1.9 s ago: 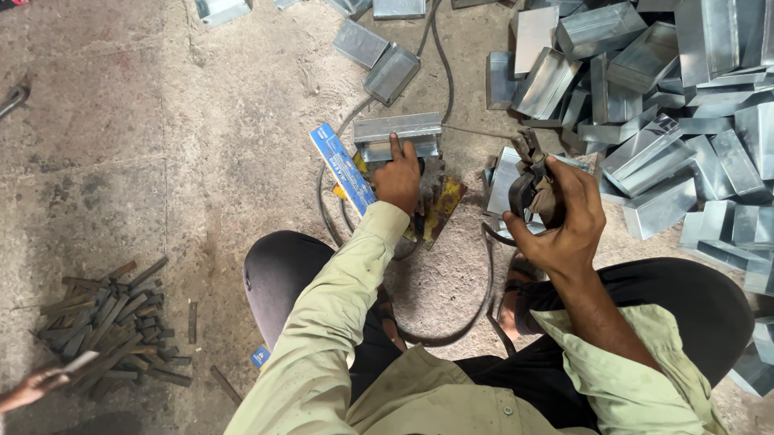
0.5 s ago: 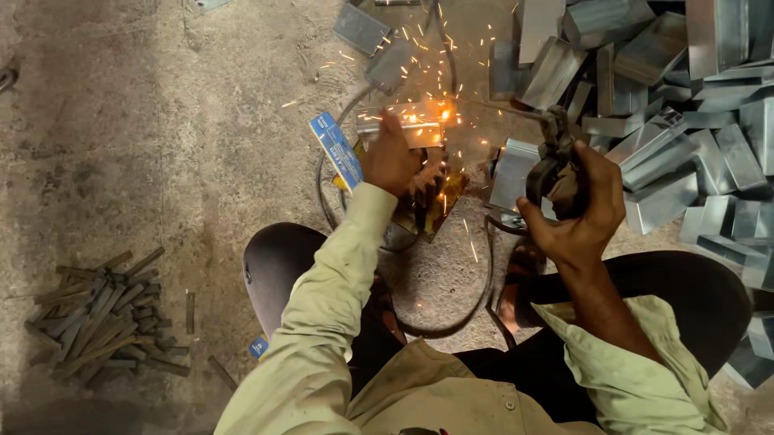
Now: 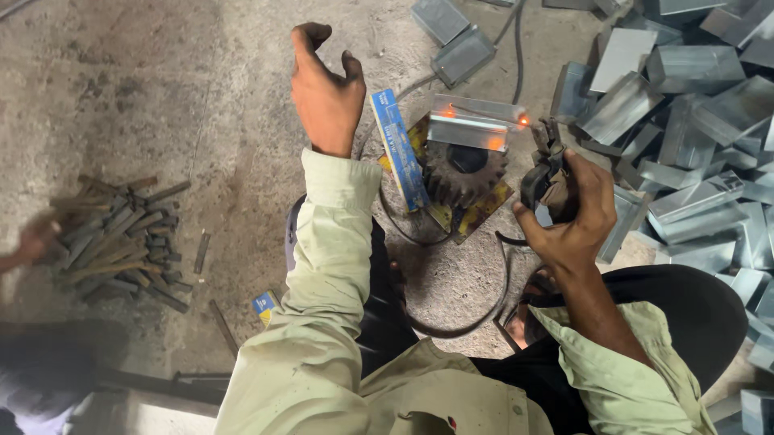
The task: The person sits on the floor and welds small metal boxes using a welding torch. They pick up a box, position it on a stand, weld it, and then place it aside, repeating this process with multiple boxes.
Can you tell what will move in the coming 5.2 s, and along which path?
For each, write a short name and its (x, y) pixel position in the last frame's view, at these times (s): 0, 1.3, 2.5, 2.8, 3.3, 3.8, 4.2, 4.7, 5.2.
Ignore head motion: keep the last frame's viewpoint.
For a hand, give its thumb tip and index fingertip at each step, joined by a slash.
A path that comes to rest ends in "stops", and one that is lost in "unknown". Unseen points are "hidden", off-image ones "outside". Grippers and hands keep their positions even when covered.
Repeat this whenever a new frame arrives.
welding electrode holder with rod: (548, 173) (526, 166) outside outside outside (743, 207) (640, 201) (616, 204) (614, 195)
small galvanized metal box: (473, 124) (473, 124) (490, 125) hidden hidden hidden hidden hidden hidden
small galvanized metal box: (553, 195) (553, 195) (553, 195) (553, 195) (551, 200) (487, 149) (480, 147) (475, 138) (474, 135)
left hand: (349, 54)/(320, 28) (352, 46)/(317, 14) (459, 80)/(465, 74) outside (518, 196)/(526, 184) (443, 145)/(456, 134) (451, 169)/(458, 139) (463, 174)/(456, 169) (464, 173)/(453, 169)
right hand: (520, 200)/(570, 151) (502, 197)/(551, 151) (722, 243)/outside outside outside (710, 224)/outside (598, 226)/(668, 186) (582, 231)/(639, 184) (582, 224)/(641, 178)

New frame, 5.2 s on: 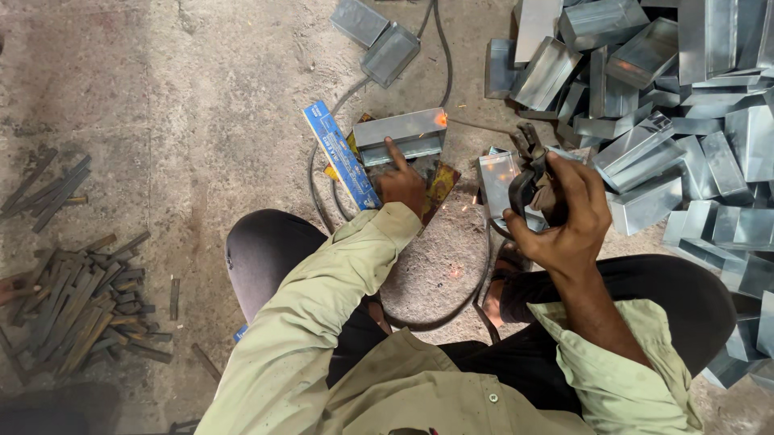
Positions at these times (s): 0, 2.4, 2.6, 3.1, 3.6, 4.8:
welding electrode holder with rod: (533, 176) (462, 150) (475, 145) (433, 184) (454, 160) (450, 190)
small galvanized metal box: (400, 138) (399, 158) stops
left hand: (409, 174)/(398, 172) (378, 181)/(377, 169) (384, 205)/(385, 191) (410, 229)/(407, 219) outside (443, 233)/(449, 218)
right hand: (513, 210)/(552, 155) (435, 167)/(459, 122) (455, 177)/(492, 124) (422, 214)/(434, 152) (441, 193)/(462, 141) (446, 226)/(460, 165)

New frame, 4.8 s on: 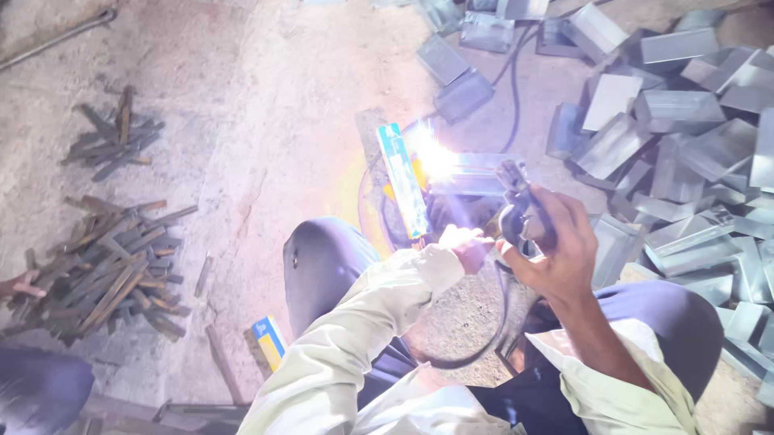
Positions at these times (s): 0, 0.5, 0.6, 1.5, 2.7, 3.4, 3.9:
welding electrode holder with rod: (520, 208) (524, 204) (524, 205) (535, 205) (598, 204) (670, 211) (675, 223)
right hand: (505, 240)/(537, 188) (510, 238)/(545, 185) (510, 237)/(544, 186) (518, 236)/(552, 187) (564, 226)/(619, 190) (626, 239)/(700, 210) (628, 244)/(704, 212)

